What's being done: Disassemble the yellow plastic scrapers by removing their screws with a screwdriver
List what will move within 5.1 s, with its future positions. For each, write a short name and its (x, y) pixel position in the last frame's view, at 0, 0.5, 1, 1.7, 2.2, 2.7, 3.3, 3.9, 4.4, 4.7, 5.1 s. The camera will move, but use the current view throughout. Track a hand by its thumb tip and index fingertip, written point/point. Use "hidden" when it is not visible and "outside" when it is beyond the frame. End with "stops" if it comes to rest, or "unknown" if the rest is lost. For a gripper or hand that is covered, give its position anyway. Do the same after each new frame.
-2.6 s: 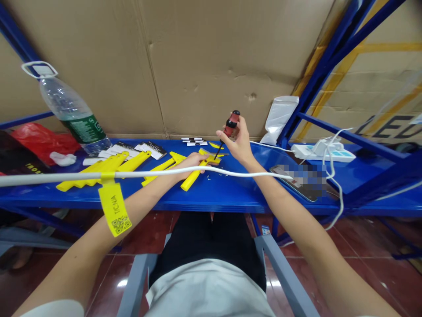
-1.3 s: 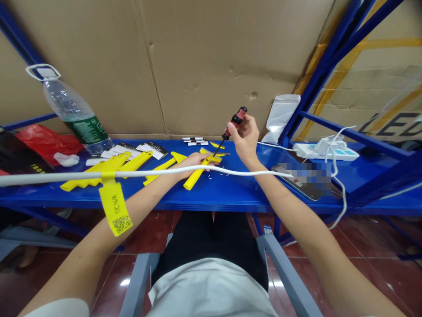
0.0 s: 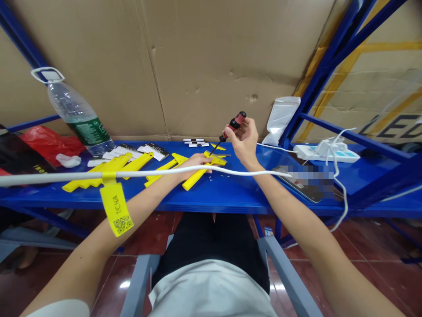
red and black screwdriver: (229, 130) (228, 131) (228, 131) (227, 131) (223, 132) (216, 128) (218, 132) (217, 130) (219, 131) (217, 130) (215, 130)
right hand: (226, 129)/(235, 121) (224, 130)/(233, 121) (222, 131)/(233, 122) (222, 132)/(234, 122) (220, 135)/(226, 119) (208, 129)/(217, 106) (209, 138)/(219, 109) (211, 136)/(221, 107) (213, 135)/(222, 107) (212, 136)/(223, 106) (211, 136)/(220, 107)

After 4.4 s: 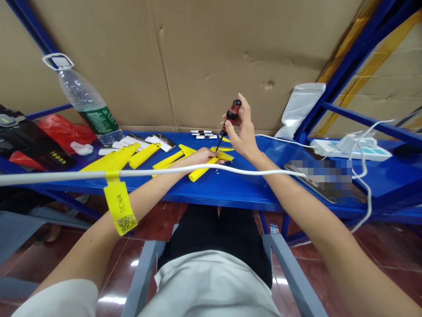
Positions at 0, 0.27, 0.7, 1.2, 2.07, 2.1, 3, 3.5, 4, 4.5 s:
right hand: (221, 125)/(233, 94) (220, 126)/(234, 93) (219, 126)/(231, 95) (222, 126)/(237, 92) (223, 125)/(236, 92) (222, 125)/(235, 93) (224, 124)/(236, 93) (226, 123)/(243, 90) (225, 124)/(237, 93) (223, 122)/(238, 91)

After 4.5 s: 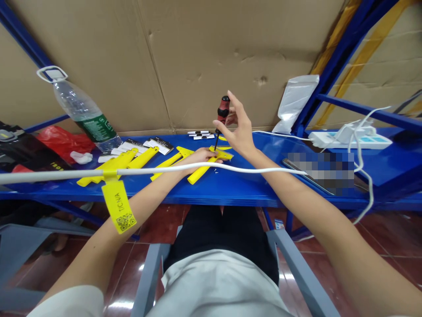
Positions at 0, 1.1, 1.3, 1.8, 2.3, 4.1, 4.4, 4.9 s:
red and black screwdriver: (221, 118) (246, 108) (250, 106) (251, 107) (251, 106) (265, 99) (274, 92) (273, 93)
yellow plastic scraper: (203, 168) (204, 164) (203, 153) (211, 153) (221, 164) (212, 144) (227, 143) (213, 136)
small yellow plastic clamp plate: hidden hidden hidden hidden (235, 166) (225, 135) (240, 137) (248, 139)
left hand: (219, 154)/(225, 154) (217, 149)/(222, 147) (211, 136)/(213, 136) (228, 160)/(228, 158) (230, 172)/(238, 165) (222, 134)/(228, 132) (236, 136)/(242, 138) (228, 126)/(233, 124)
right hand: (218, 122)/(230, 89) (249, 102)/(261, 84) (253, 99)/(266, 83) (253, 100)/(265, 83) (253, 99)/(264, 83) (267, 94)/(281, 77) (273, 92)/(285, 71) (271, 91)/(283, 69)

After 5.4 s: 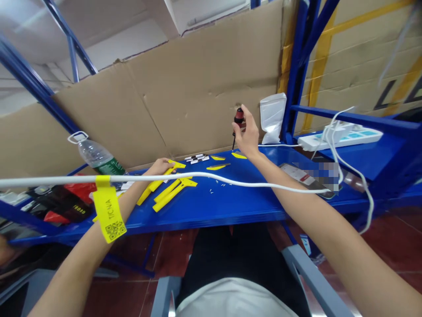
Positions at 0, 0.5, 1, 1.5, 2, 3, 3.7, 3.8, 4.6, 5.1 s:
red and black screwdriver: (237, 124) (237, 125) (236, 129) (239, 132) (233, 136) (224, 138) (209, 149) (210, 148) (214, 153) (217, 153)
yellow plastic scraper: (185, 175) (166, 190) (164, 193) stops
yellow plastic scraper: (146, 190) (146, 190) (144, 195) (153, 158) (207, 156) (193, 164) (183, 164) (181, 162) (179, 164) (189, 168)
black and white packaging card: hidden hidden (157, 177) (166, 141) (215, 137) (191, 144) (182, 143) (179, 141) (176, 143) (189, 146)
right hand: (234, 123)/(241, 107) (233, 126)/(241, 108) (227, 127)/(239, 112) (237, 120)/(249, 126) (224, 129)/(230, 134) (213, 145)/(224, 150) (208, 156)/(209, 152) (208, 156)/(210, 152) (219, 171)/(222, 169) (209, 171)/(221, 166)

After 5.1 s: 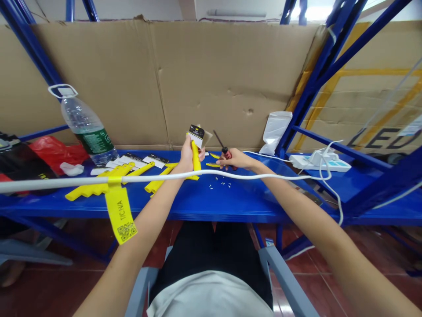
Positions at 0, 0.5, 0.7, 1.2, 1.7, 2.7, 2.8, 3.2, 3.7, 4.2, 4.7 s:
red and black screwdriver: (224, 150) (235, 154) (234, 154) (236, 151) (236, 152) (255, 145) (255, 146) (267, 142) (261, 143) (253, 144) (248, 152)
yellow plastic scraper: (196, 158) (205, 168) (206, 168) (209, 164) (213, 162) (232, 142) (232, 142) (240, 135) (232, 140) (225, 150) (211, 157)
black and white packaging card: (197, 137) (218, 152) (219, 153) (222, 151) (225, 154) (213, 148) (212, 149) (198, 134) (199, 147) (196, 149) (193, 151)
left hand: (190, 131)/(199, 142) (218, 148)/(211, 144) (222, 152)/(215, 143) (230, 166)/(217, 135) (227, 172)/(222, 142) (219, 162)/(208, 136) (219, 161)/(207, 135) (206, 136)/(189, 134) (211, 146)/(198, 146) (228, 140)/(226, 145) (225, 145)/(221, 148)
right hand: (214, 166)/(224, 164) (224, 151)/(231, 155) (221, 152)/(228, 155) (223, 150)/(230, 152) (224, 152)/(233, 157) (243, 138)/(247, 143) (243, 138)/(247, 143) (256, 132)/(259, 139) (251, 135)/(254, 140) (238, 136)/(244, 144) (242, 155)/(249, 152)

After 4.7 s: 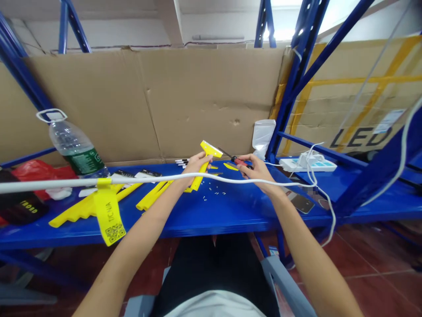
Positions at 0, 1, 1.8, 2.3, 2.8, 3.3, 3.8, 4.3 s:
red and black screwdriver: (237, 160) (257, 171) (249, 173) (244, 175) (242, 171) stops
yellow plastic scraper: (202, 168) (205, 178) (203, 179) (199, 179) (201, 182) stops
left hand: (214, 156)/(211, 158) (214, 166)/(212, 164) (208, 151)/(220, 165) (215, 163)/(218, 167) (218, 165)/(217, 165) (218, 169)/(219, 169) (219, 171)/(219, 171) (216, 165)/(219, 171)
right hand: (232, 164)/(238, 161) (247, 169)/(250, 167) (241, 172)/(245, 170) (238, 173)/(240, 175) (235, 172)/(246, 160) (239, 170)/(239, 168) (241, 173)/(242, 167) (241, 171)/(242, 169)

